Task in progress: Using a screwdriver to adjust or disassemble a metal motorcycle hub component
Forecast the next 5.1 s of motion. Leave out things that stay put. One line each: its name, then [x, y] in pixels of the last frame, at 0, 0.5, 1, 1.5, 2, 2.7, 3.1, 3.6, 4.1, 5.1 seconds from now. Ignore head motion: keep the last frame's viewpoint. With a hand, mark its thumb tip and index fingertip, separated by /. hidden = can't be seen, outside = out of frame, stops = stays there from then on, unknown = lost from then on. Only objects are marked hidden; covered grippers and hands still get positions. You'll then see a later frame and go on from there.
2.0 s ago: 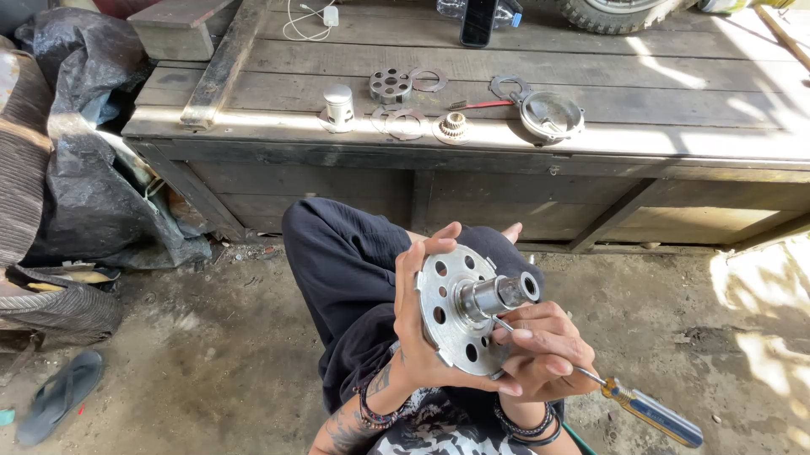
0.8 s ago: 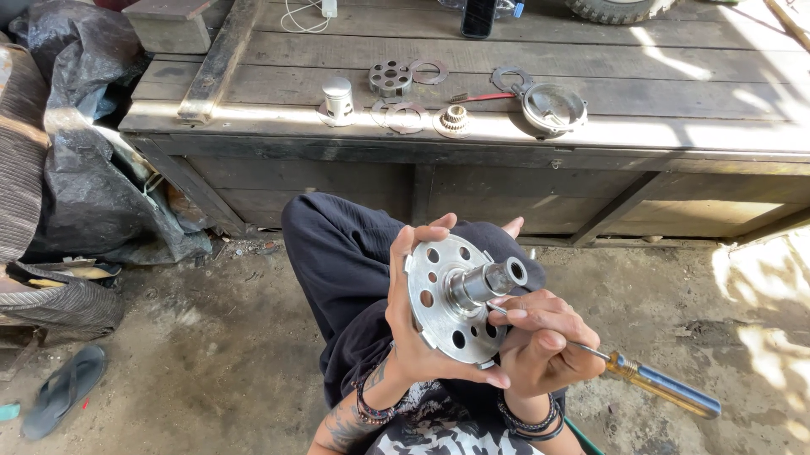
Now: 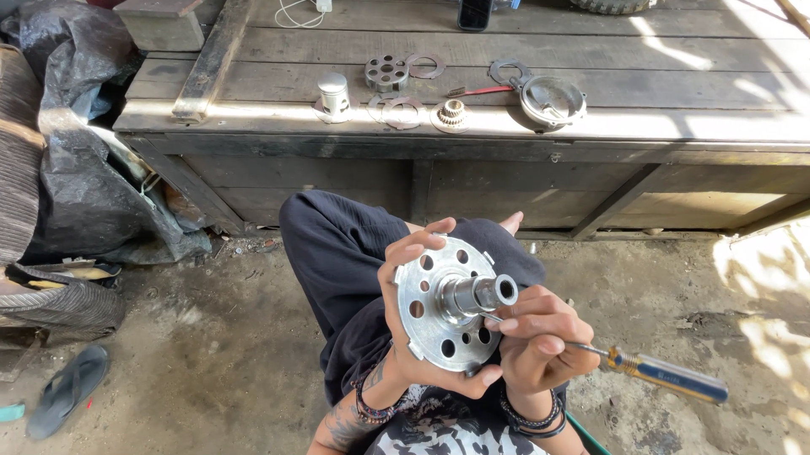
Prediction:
blue and amber handled screwdriver: [625, 361] [630, 359] [620, 336] [626, 336] [632, 368] [628, 341] [631, 340] [632, 331] stops
left hand: [492, 371]/[422, 254] [493, 373]/[427, 267] [496, 370]/[423, 271] [501, 371]/[426, 270] [511, 377]/[428, 277] [511, 375]/[424, 282] [519, 379]/[433, 284] [515, 376]/[430, 280] [517, 373]/[430, 279] [511, 373]/[430, 287]
right hand: [552, 342]/[513, 335] [557, 345]/[510, 332] [548, 335]/[502, 332] [556, 334]/[551, 338] [551, 368]/[564, 355] [558, 340]/[514, 335] [573, 341]/[539, 335] [567, 323]/[551, 330] stops

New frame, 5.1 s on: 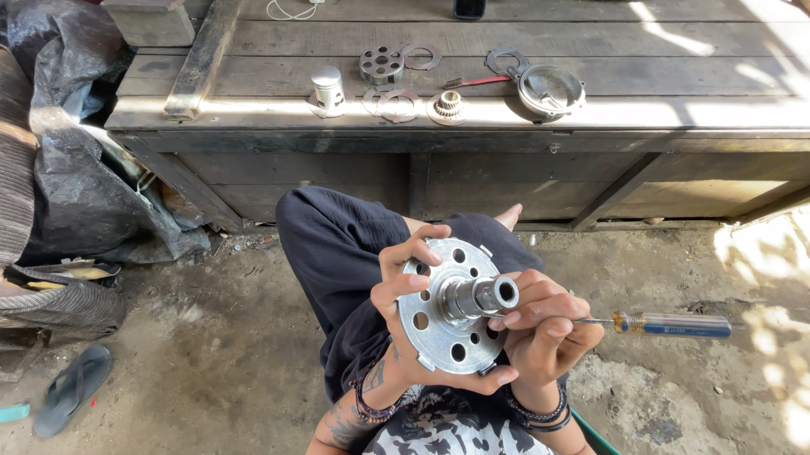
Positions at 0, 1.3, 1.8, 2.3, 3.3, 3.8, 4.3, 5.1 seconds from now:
blue and amber handled screwdriver: [629, 324] [627, 369] [631, 357] [628, 346] [631, 332] [635, 323] stops
left hand: [508, 372]/[424, 286] [510, 388]/[436, 285] [511, 389]/[425, 277] [510, 381]/[430, 280] [512, 384]/[433, 285] [511, 381]/[432, 281] [507, 387]/[428, 287] [506, 391]/[427, 286]
right hand: [561, 324]/[550, 330] [556, 352]/[513, 330] [557, 340]/[519, 328] [554, 336]/[539, 339] [568, 335]/[549, 334] [570, 324]/[551, 326] [569, 327]/[548, 327] [568, 329]/[548, 334]

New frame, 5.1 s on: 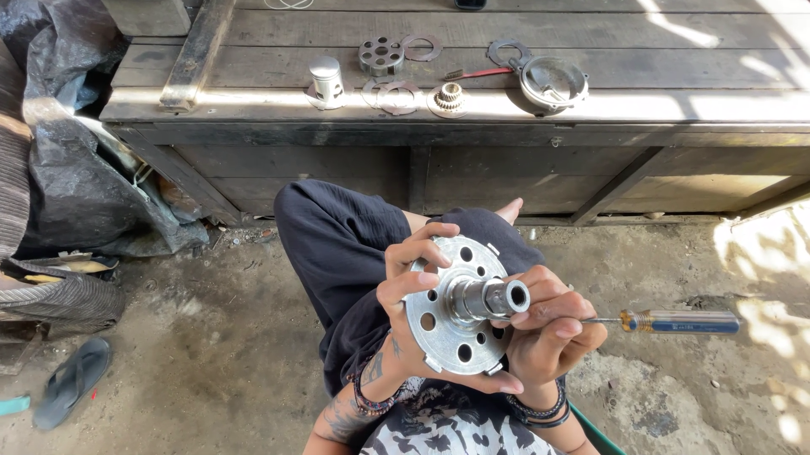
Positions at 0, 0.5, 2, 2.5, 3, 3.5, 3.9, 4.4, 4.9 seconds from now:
blue and amber handled screwdriver: [635, 321] [638, 322] [632, 363] [625, 362] [623, 365] [621, 364] [590, 370] [595, 375] [606, 387]
left hand: [509, 389]/[429, 283] [509, 386]/[429, 283] [508, 381]/[431, 286] [501, 367]/[426, 281] [509, 378]/[433, 284] [504, 373]/[432, 279] [506, 372]/[426, 273] [511, 371]/[432, 278] [503, 370]/[429, 279]
right hand: [572, 326]/[551, 330] [574, 324]/[552, 327] [552, 342]/[512, 335] [544, 341]/[508, 330] [549, 349]/[532, 341] [555, 347]/[533, 345] [533, 343]/[508, 322] [532, 346]/[511, 325] [541, 355]/[525, 333]

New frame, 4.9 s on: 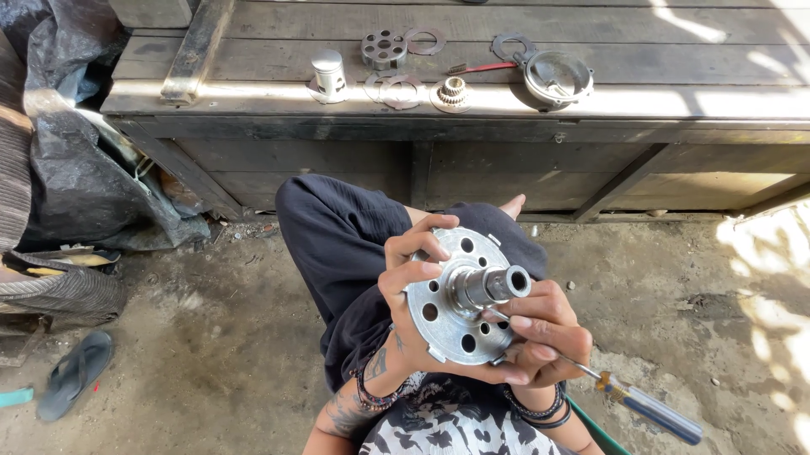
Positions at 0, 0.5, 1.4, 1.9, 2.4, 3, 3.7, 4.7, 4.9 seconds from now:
blue and amber handled screwdriver: [611, 384] [613, 379] [611, 379] [616, 378] [621, 378] [627, 367] [615, 361] [614, 370] [612, 367]
left hand: [508, 367]/[433, 274] [513, 370]/[437, 281] [514, 372]/[437, 279] [511, 370]/[434, 277] [512, 375]/[436, 275] [514, 375]/[435, 275] [509, 370]/[438, 279] [513, 376]/[446, 286] [513, 378]/[446, 285]
right hand: [545, 352]/[529, 330] [547, 346]/[528, 328] [545, 347]/[525, 328] [551, 348]/[530, 327] [554, 347]/[532, 324] [564, 335]/[537, 319] [542, 346]/[512, 328] [554, 348]/[520, 336] [547, 343]/[523, 334]

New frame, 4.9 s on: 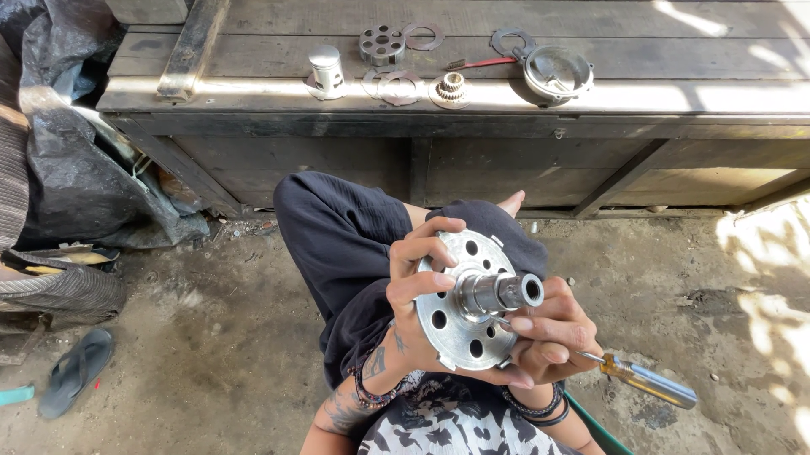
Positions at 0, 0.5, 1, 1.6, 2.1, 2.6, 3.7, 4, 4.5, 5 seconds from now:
blue and amber handled screwdriver: [611, 365] [610, 369] [611, 370] [613, 371] [620, 346] [626, 336] stops
left hand: [512, 377]/[445, 283] [513, 376]/[446, 283] [514, 375]/[445, 285] [513, 376]/[446, 283] [512, 368]/[444, 284] [510, 349]/[447, 285] [520, 374]/[448, 283] stops
right hand: [546, 341]/[522, 332] [549, 345]/[523, 331] [551, 347]/[522, 332] [559, 343]/[527, 334] [563, 334]/[518, 325] [573, 340]/[519, 331] [573, 329]/[556, 328] [572, 327]/[539, 321] [572, 331]/[543, 323] [569, 329]/[549, 324]

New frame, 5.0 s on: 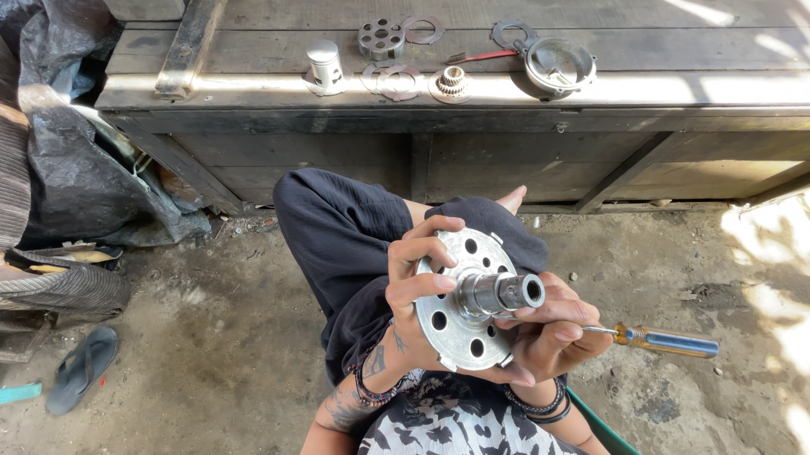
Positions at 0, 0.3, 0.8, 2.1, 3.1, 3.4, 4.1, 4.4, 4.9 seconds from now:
blue and amber handled screwdriver: [626, 335] [627, 337] [626, 337] [618, 360] [630, 355] [626, 355] [642, 354] [639, 350] [643, 345]
left hand: [517, 372]/[444, 285] [519, 371]/[447, 287] [519, 374]/[447, 287] [518, 371]/[446, 284] [503, 353]/[441, 283] [506, 356]/[442, 283] [514, 379]/[441, 282] stops
right hand: [569, 327]/[550, 322] [572, 335]/[552, 324] [569, 333]/[558, 326] [562, 344]/[533, 329] [566, 333]/[521, 330] [557, 339]/[514, 325] [575, 334]/[557, 337] [568, 326]/[538, 327] [578, 326]/[553, 329]

